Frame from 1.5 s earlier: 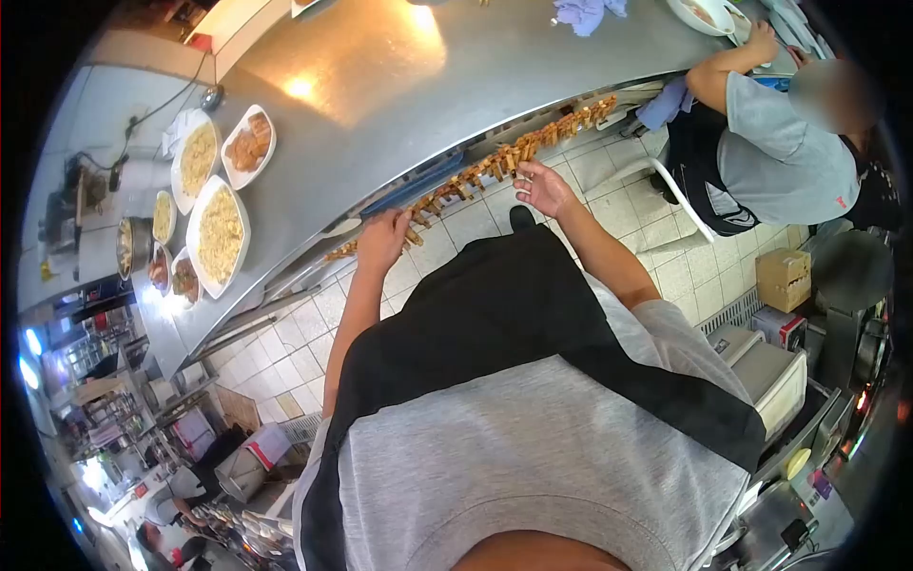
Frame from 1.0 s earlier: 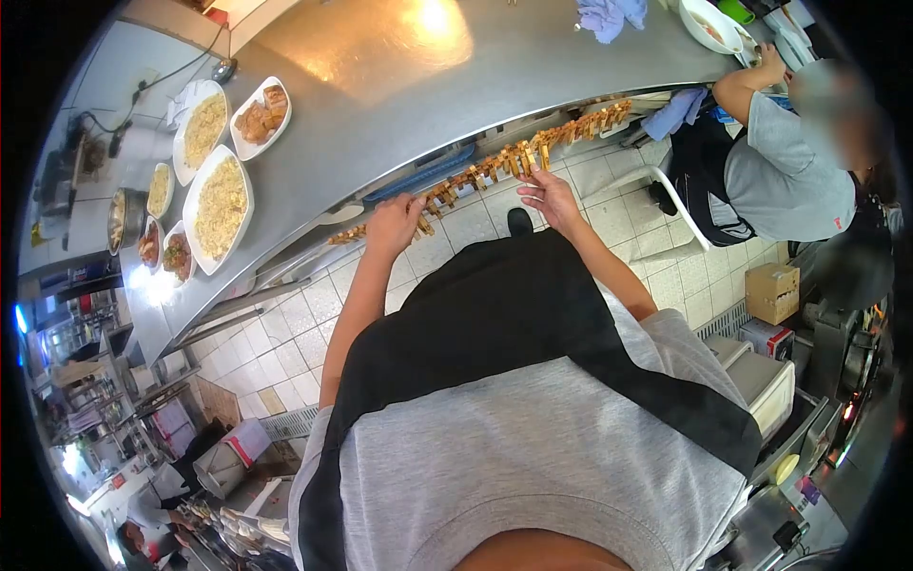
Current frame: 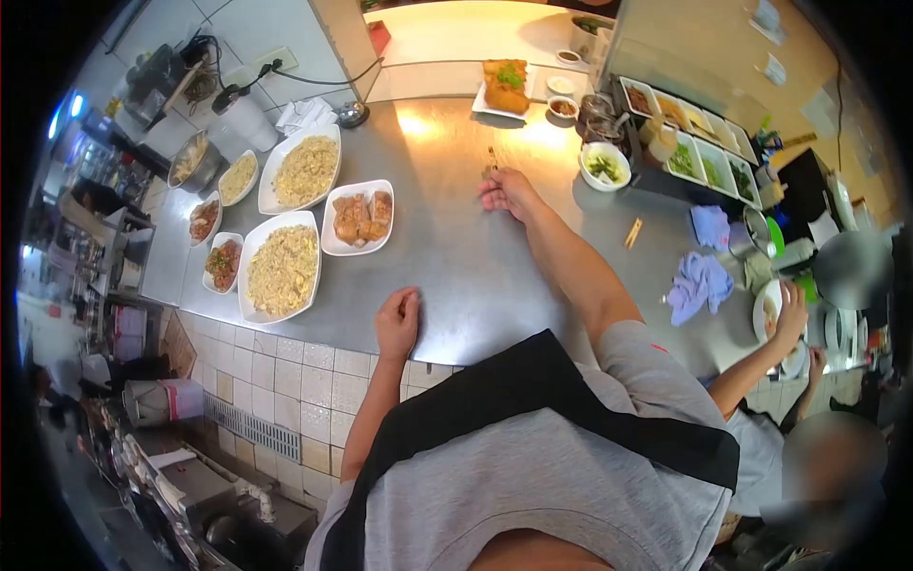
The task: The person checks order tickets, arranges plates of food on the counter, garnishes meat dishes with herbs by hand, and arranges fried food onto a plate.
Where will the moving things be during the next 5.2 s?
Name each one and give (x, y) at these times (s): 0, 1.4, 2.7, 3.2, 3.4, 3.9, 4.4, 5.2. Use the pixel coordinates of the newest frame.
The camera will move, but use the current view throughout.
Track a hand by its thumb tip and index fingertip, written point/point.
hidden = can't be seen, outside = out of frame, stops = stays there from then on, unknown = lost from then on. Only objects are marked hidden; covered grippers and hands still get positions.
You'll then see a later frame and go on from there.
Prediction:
wooden clothespin: (492, 160) (473, 111) stops
white order ticket: hidden (793, 77) (779, 76) (674, 2) (655, 3) (650, 0) outside (676, 4)
left hand: (413, 297)/(413, 292) (444, 291)/(444, 281) (478, 280)/(464, 258) (477, 280)/(460, 260) stops
right hand: (492, 171)/(487, 179) (720, 156)/(713, 152) (777, 62)/(777, 64) outside outside outside outside/(653, 4) (692, 219)/(686, 188)

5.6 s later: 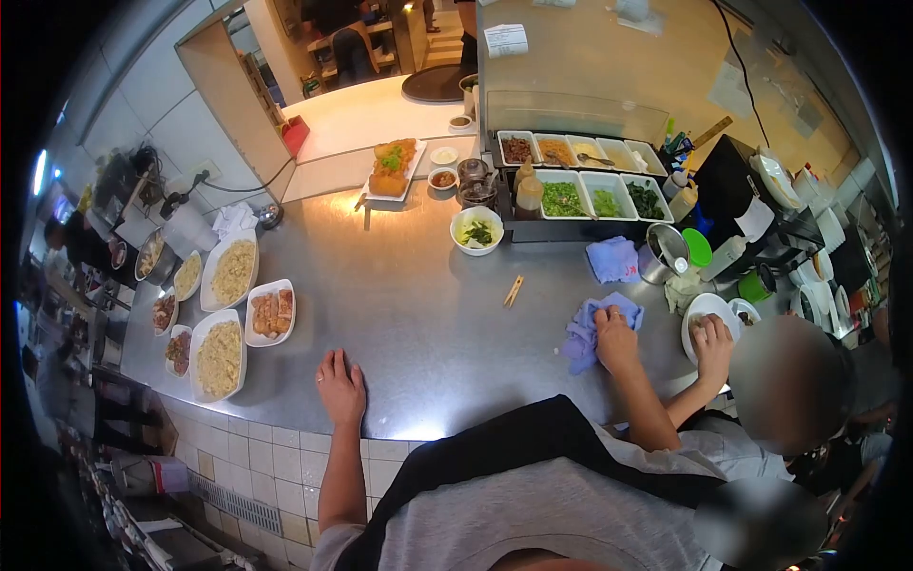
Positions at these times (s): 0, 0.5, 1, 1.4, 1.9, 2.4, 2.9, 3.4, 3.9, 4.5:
left hand: (354, 369)/(339, 351) (390, 273)/(384, 253) (495, 60)/(485, 45) (497, 67)/(489, 66) (500, 63)/(497, 59) (442, 193)/(436, 181) (355, 403)/(356, 396) (213, 413)/(209, 410) (188, 369)/(194, 368) (152, 363)/(145, 367)
right hand: (599, 330)/(597, 308) (560, 155)/(557, 128) (514, 61)/(518, 60) (510, 65)/(518, 68) (508, 61)/(510, 65) (569, 142)/(570, 123) (588, 332)/(581, 318) (597, 317)/(598, 311) (413, 301)/(415, 288) (299, 288)/(291, 280)

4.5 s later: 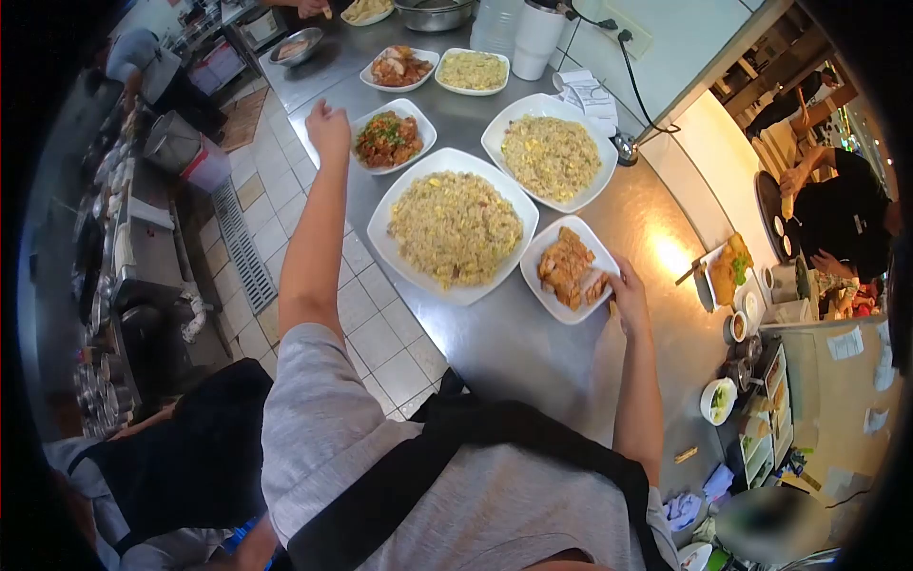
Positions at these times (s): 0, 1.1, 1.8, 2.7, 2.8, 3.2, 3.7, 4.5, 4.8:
white plate of fried cutlet: (571, 268) (647, 399) (643, 390) (654, 412) stops
white plate of roast chicken: (399, 67) (391, 63) (524, 263) (599, 377) stops
small plate of fried rice: (472, 71) (472, 71) (472, 71) (472, 71) (470, 72) (477, 73) (548, 137) (587, 286) (592, 287)
left hand: (336, 111)/(320, 102) (375, 64)/(378, 66) (484, 267)/(494, 230) (456, 79)/(445, 73) (444, 82)/(439, 80) (458, 82)/(454, 79) (500, 140)/(508, 128) (549, 284)/(544, 247) (439, 176)/(447, 169)
right hand: (611, 277)/(608, 256) (667, 420)/(673, 407) (661, 414)/(668, 398) (659, 442)/(674, 428) stops

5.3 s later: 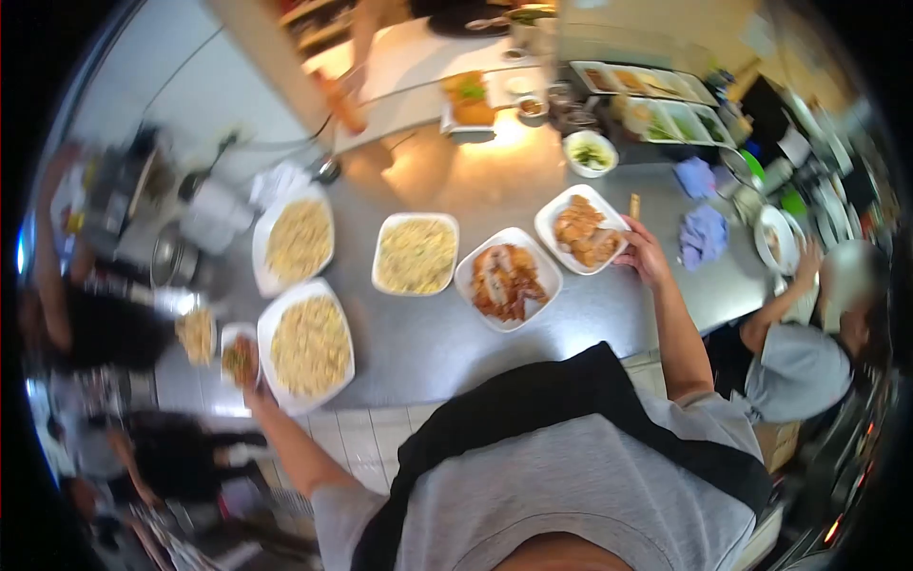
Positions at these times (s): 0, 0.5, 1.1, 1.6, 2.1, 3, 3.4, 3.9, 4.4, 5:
plate of meat with scallions: (240, 358) (240, 356) (583, 274) (560, 284) (533, 275) (536, 272) (537, 265) (527, 278) (518, 285) (457, 308)
white order ticket: hidden hidden outside outside outside outside outside outside (691, 150) (679, 220)
left hand: (246, 368)/(248, 363) (250, 406)/(251, 395) (562, 330)/(554, 308) (561, 349)/(542, 327) (552, 338)/(523, 322) (552, 334)/(524, 317) (553, 325)/(529, 311) (540, 342)/(516, 328) (512, 349)/(496, 329) (456, 370)/(434, 350)
right hand: (626, 233)/(618, 219) (718, 230)/(726, 225) (707, 212)/(706, 216) (668, 52)/(665, 33) outside outside outside outside (693, 141)/(684, 131) (690, 209)/(689, 185)

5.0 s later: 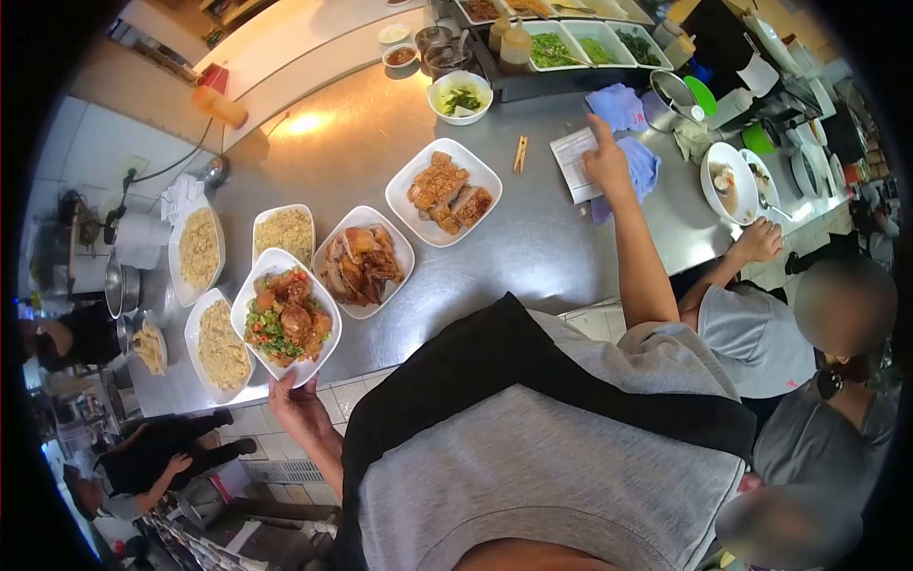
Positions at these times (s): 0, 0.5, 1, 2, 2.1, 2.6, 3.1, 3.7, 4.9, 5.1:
plate of meat with scallions: (287, 317) (324, 285) (371, 259) (378, 249) (379, 248) (374, 246) (322, 120) (333, 40) (343, 37) (343, 37)
white order ticket: (576, 164) (568, 163) (568, 163) (568, 163) (568, 163) (568, 163) (568, 163) (568, 163) (567, 161) (531, 180)
wooden clothespin: (521, 153) (510, 158) (387, 173) hidden hidden (381, 158) (332, 56) (329, 12) hidden hidden
left hand: (289, 375)/(280, 354) (313, 345)/(309, 319) (350, 314)/(342, 280) (360, 300)/(354, 266) (360, 301)/(354, 268) (357, 300)/(354, 269) (301, 158)/(311, 151) (325, 56)/(328, 54) (291, 282)/(294, 262) (419, 297)/(420, 262)
right hand: (591, 151)/(590, 122) (516, 161)/(510, 151) (392, 164)/(394, 151) (391, 185)/(387, 177) (384, 186)/(386, 179) (422, 183)/(427, 166) (515, 172)/(521, 174) (514, 239)/(513, 219) (582, 152)/(597, 132) (552, 181)/(565, 140)

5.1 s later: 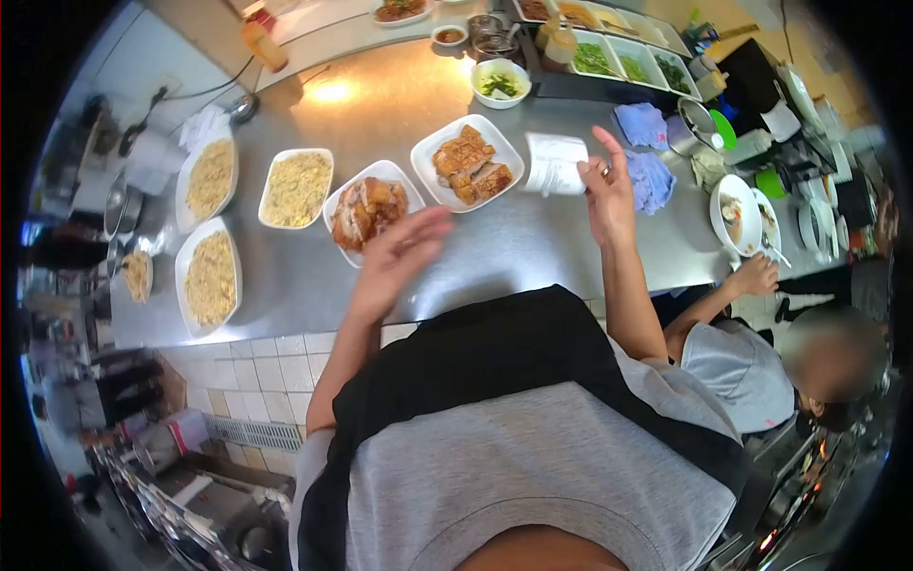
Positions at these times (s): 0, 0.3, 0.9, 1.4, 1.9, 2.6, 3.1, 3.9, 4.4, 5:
white order ticket: (556, 164) (480, 195) (179, 142) (206, 125) hidden hidden hidden hidden hidden hidden
strip of printed order tickets: hidden hidden hidden hidden hidden hidden hidden (112, 319) (134, 321) (180, 349)
left hand: (434, 241)/(441, 209) (462, 218)/(466, 180) (177, 151)/(171, 141) (207, 126)/(207, 129) (97, 202)/(102, 199) unknown
right hand: (577, 165)/(595, 132) (519, 210)/(529, 153) (508, 236)/(518, 213) (506, 233)/(520, 213) (504, 224)/(517, 207) (465, 240)/(473, 231) (298, 199)/(295, 177) (103, 294)/(106, 289) (170, 205)/(152, 208) (154, 340)/(177, 333)

